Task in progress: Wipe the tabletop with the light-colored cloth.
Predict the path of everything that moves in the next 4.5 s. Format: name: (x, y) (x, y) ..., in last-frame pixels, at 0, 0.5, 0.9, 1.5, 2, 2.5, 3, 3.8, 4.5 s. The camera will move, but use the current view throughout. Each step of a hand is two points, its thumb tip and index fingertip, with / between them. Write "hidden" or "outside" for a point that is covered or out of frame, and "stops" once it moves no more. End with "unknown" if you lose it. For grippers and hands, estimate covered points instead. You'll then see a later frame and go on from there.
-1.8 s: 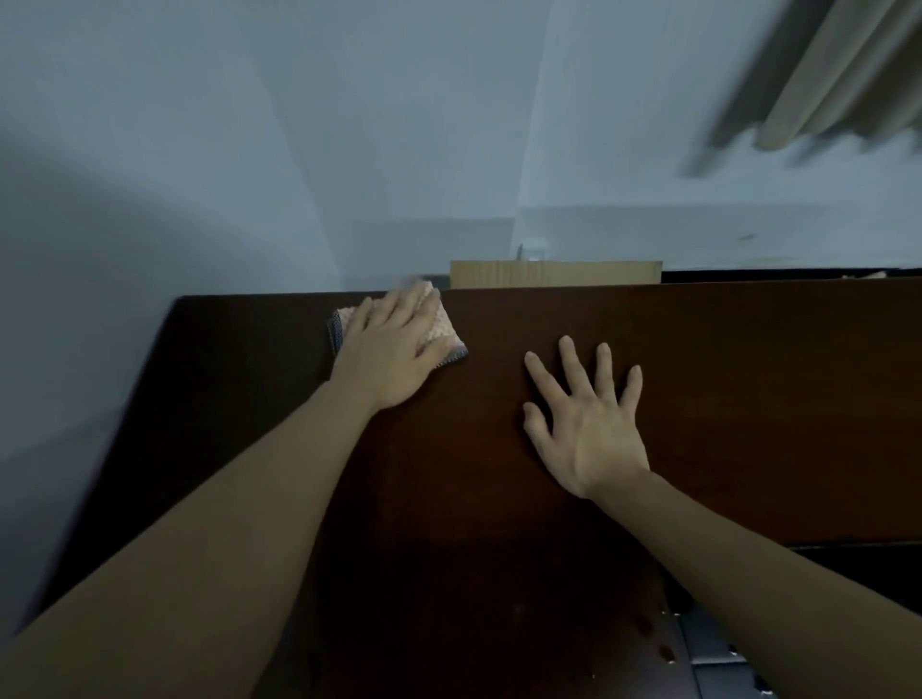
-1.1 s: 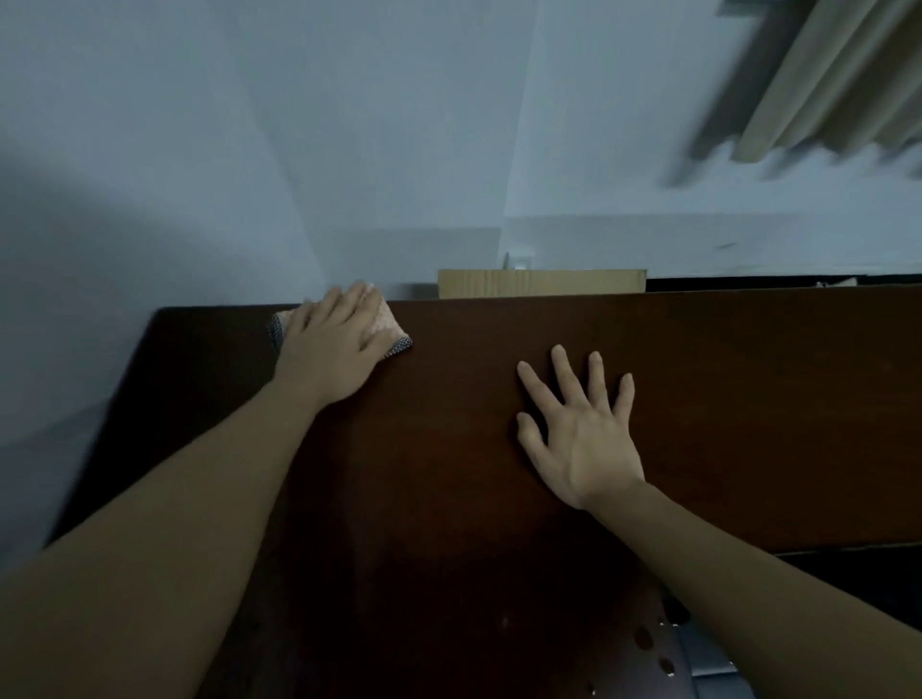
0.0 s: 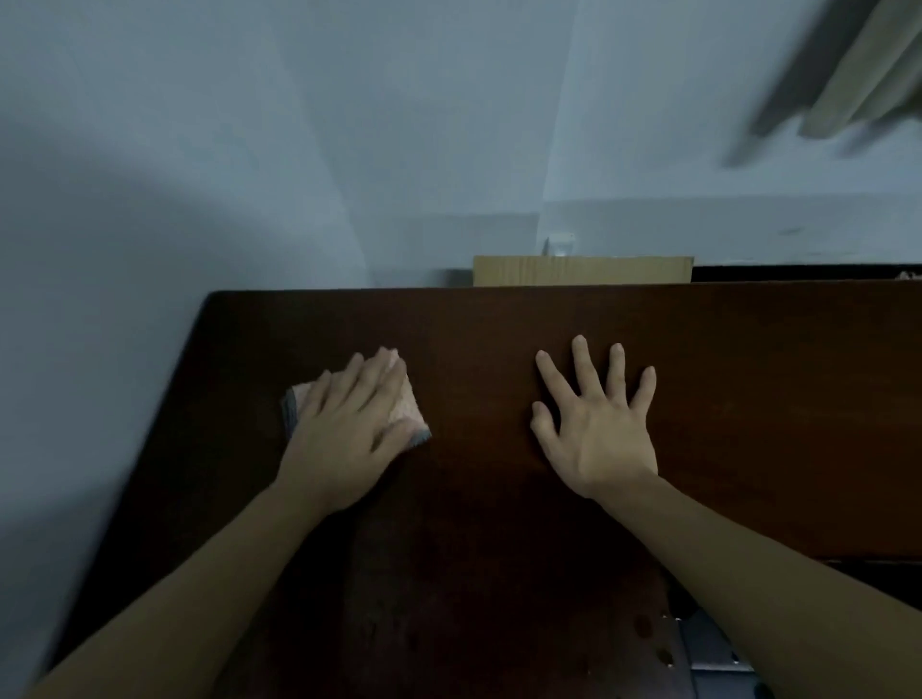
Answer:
light-colored cloth with gray trim: (354, 406) (345, 328) (321, 418) (333, 413) (279, 322) (272, 404) (248, 422) (239, 505) (230, 529)
left hand: (408, 417)/(400, 357) (388, 328)/(374, 288) (365, 438)/(374, 374) (381, 427)/(378, 364) (320, 318)/(307, 280) (314, 414)/(322, 356) (297, 429)/(295, 370) (290, 519)/(302, 449) (287, 548)/(302, 475)

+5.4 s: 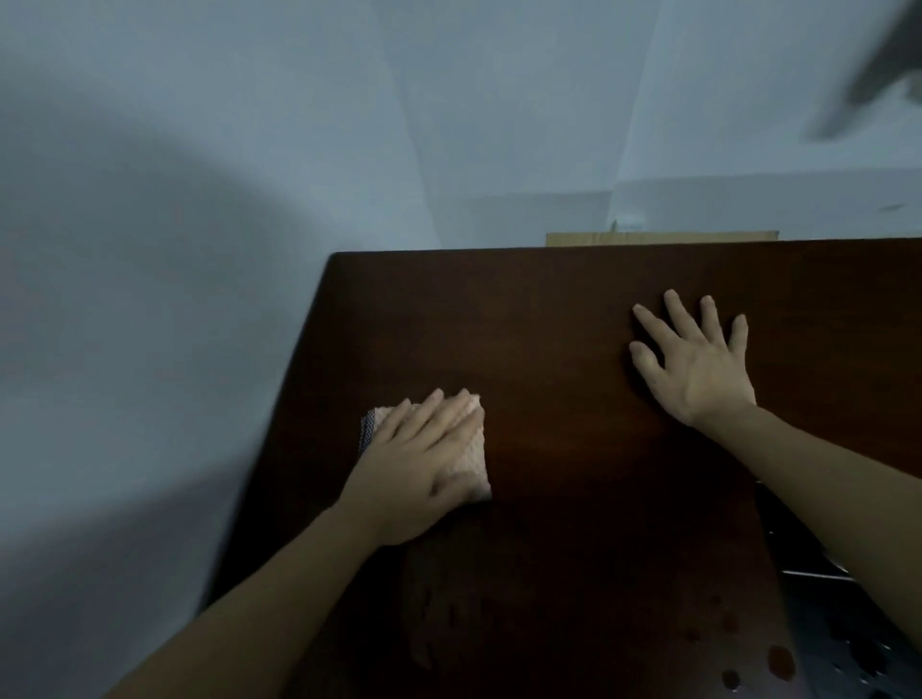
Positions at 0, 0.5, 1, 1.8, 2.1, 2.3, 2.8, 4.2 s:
light-colored cloth with gray trim: (425, 451) (489, 440) (491, 453) (570, 391) (581, 403) (577, 398) (573, 400) (572, 367)
left hand: (475, 469)/(477, 405) (547, 457)/(540, 389) (402, 433)/(398, 378) (437, 395)/(429, 349) stops
right hand: (635, 339)/(642, 307) (669, 349)/(661, 323) (486, 415)/(472, 367) (505, 388)/(514, 335) (519, 375)/(510, 325) (531, 390)/(509, 352) (520, 412)/(494, 366) (514, 365)/(524, 310)

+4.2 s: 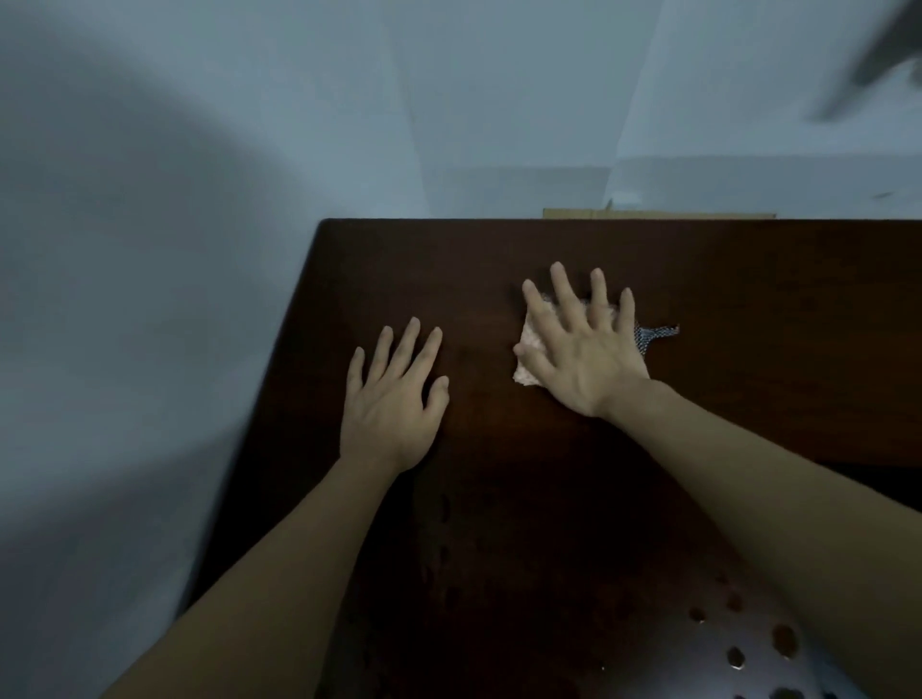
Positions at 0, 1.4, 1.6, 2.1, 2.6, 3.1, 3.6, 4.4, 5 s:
light-colored cloth with gray trim: (579, 344) (667, 351) (696, 448) (683, 341) (714, 348) (736, 486) (730, 336) (804, 344) (858, 407)
left hand: (439, 373)/(430, 325) (549, 379)/(539, 333) (547, 379)/(538, 331) (544, 380)/(537, 331) (542, 378)/(535, 331) (547, 379)/(538, 332) (551, 380)/(539, 332) (686, 388)/(674, 340) (681, 388)/(670, 339)
right hand: (519, 342)/(530, 284) (610, 354)/(601, 299) (630, 461)/(599, 396) (625, 347)/(615, 295) (657, 358)/(641, 303) (665, 502)/(643, 434) (669, 331)/(671, 282) (741, 344)/(730, 292) (787, 412)/(758, 351)

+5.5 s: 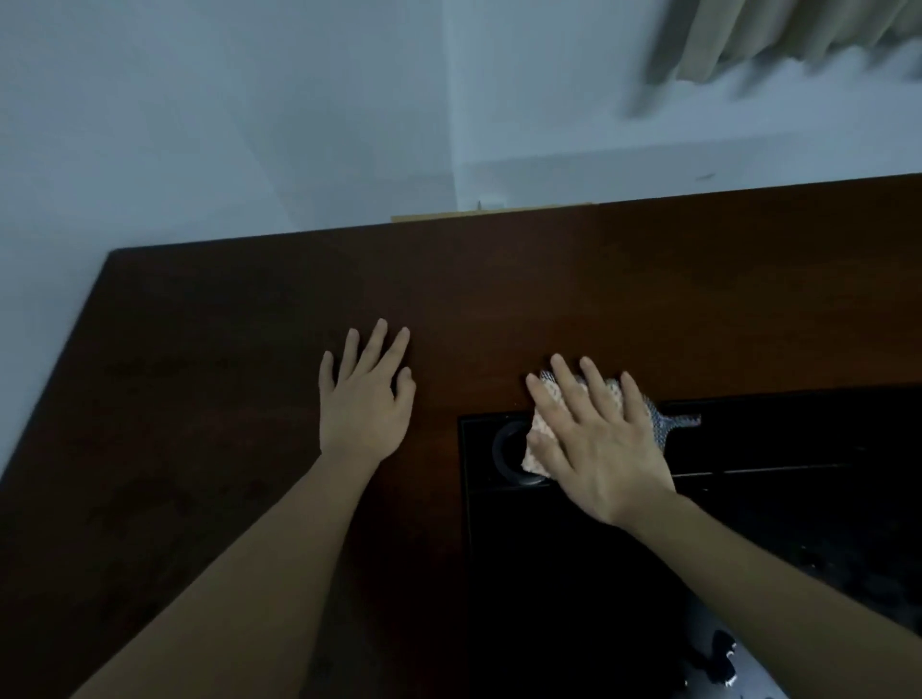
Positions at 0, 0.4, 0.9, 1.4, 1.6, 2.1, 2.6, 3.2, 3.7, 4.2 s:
light-colored cloth with gray trim: (595, 427) (547, 507) (480, 397) (585, 375) (600, 449) (624, 367) (664, 382) (671, 385) (709, 445) (707, 400)
left hand: (402, 365)/(399, 325) (402, 363)/(399, 323) (399, 363)/(398, 323) (405, 363)/(403, 323) (407, 362)/(402, 322) (425, 360)/(416, 320) (539, 373)/(514, 330) stops
right hand: (535, 426)/(536, 371) (487, 506)/(507, 448) (430, 382)/(449, 334) (534, 362)/(544, 316) (548, 437)/(561, 387) (576, 360)/(575, 313) (607, 381)/(597, 328) (615, 389)/(596, 335) (644, 453)/(623, 393) (654, 394)/(640, 341)

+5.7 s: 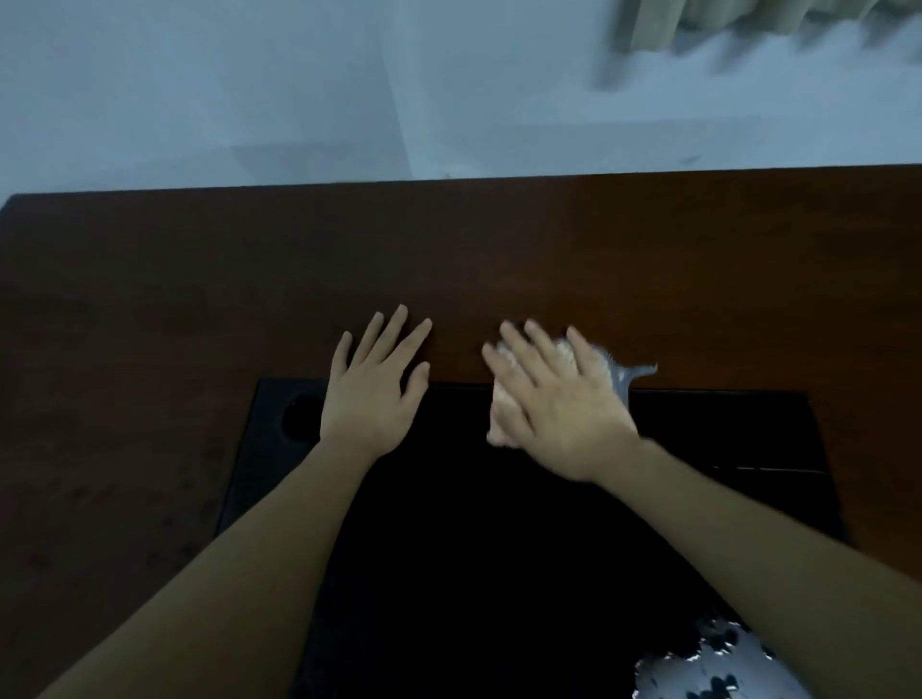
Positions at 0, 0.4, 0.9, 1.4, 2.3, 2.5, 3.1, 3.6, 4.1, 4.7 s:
light-colored cloth with gray trim: (556, 395) (588, 339) (583, 450) (612, 368) (665, 455) (691, 403) (757, 445) (738, 375) (773, 359) (751, 431)
left hand: (421, 359)/(425, 318) (420, 358)/(424, 317) (420, 359)/(424, 316) (419, 357)/(422, 315) (445, 357)/(443, 315) (541, 351)/(538, 307) (559, 352)/(556, 307) stops
right hand: (500, 395)/(490, 338) (531, 339)/(524, 290) (519, 455)/(506, 393) (554, 363)/(555, 309) (597, 462)/(577, 397) (626, 402)/(605, 345) (693, 459)/(656, 401) (680, 371)/(663, 315) (706, 350)/(703, 294) (678, 425)/(667, 361)

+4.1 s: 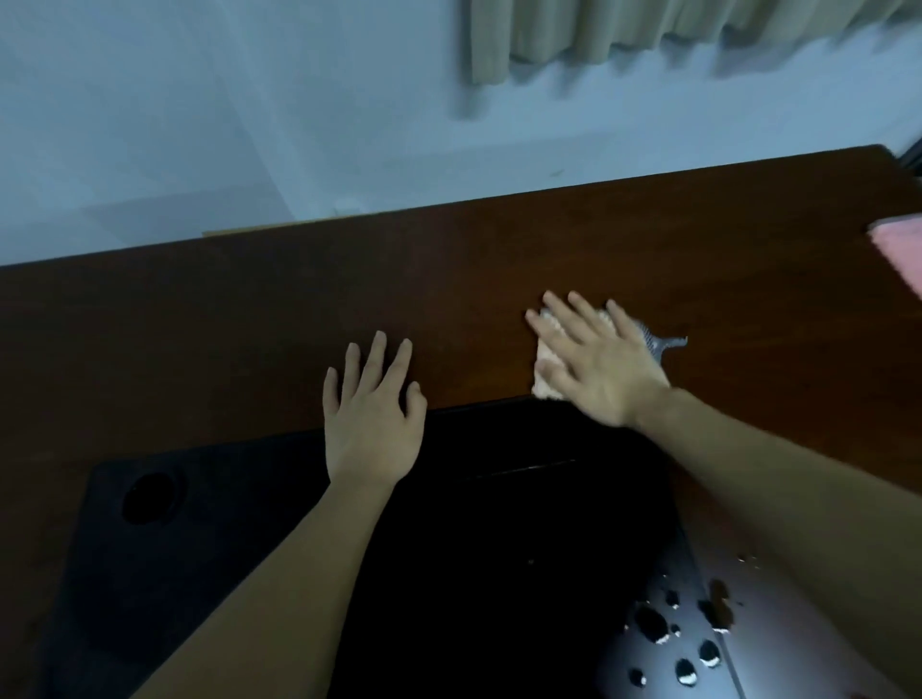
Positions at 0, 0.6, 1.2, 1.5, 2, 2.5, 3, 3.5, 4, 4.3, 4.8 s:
light-colored cloth with gray trim: (596, 355) (581, 424) (634, 439) (639, 310) (695, 371) (693, 387) (683, 290) (744, 369) (725, 410) (724, 341) (780, 418)
left hand: (412, 379)/(403, 335) (413, 380)/(404, 336) (414, 378)/(402, 336) (453, 377)/(436, 335) (537, 353)/(514, 311) (536, 352)/(513, 311) (537, 354)/(514, 312) (537, 353)/(514, 310) (537, 353)/(514, 312) (538, 353)/(513, 310) (543, 357)/(525, 311)
right hand: (541, 355)/(534, 305) (521, 431)/(507, 372) (571, 456)/(548, 396) (592, 309)/(580, 269) (640, 377)/(615, 329) (640, 400)/(610, 348) (639, 291)/(625, 252) (687, 367)/(670, 319) (670, 404)/(652, 356) (673, 333)/(663, 289) (718, 424)/(691, 372)

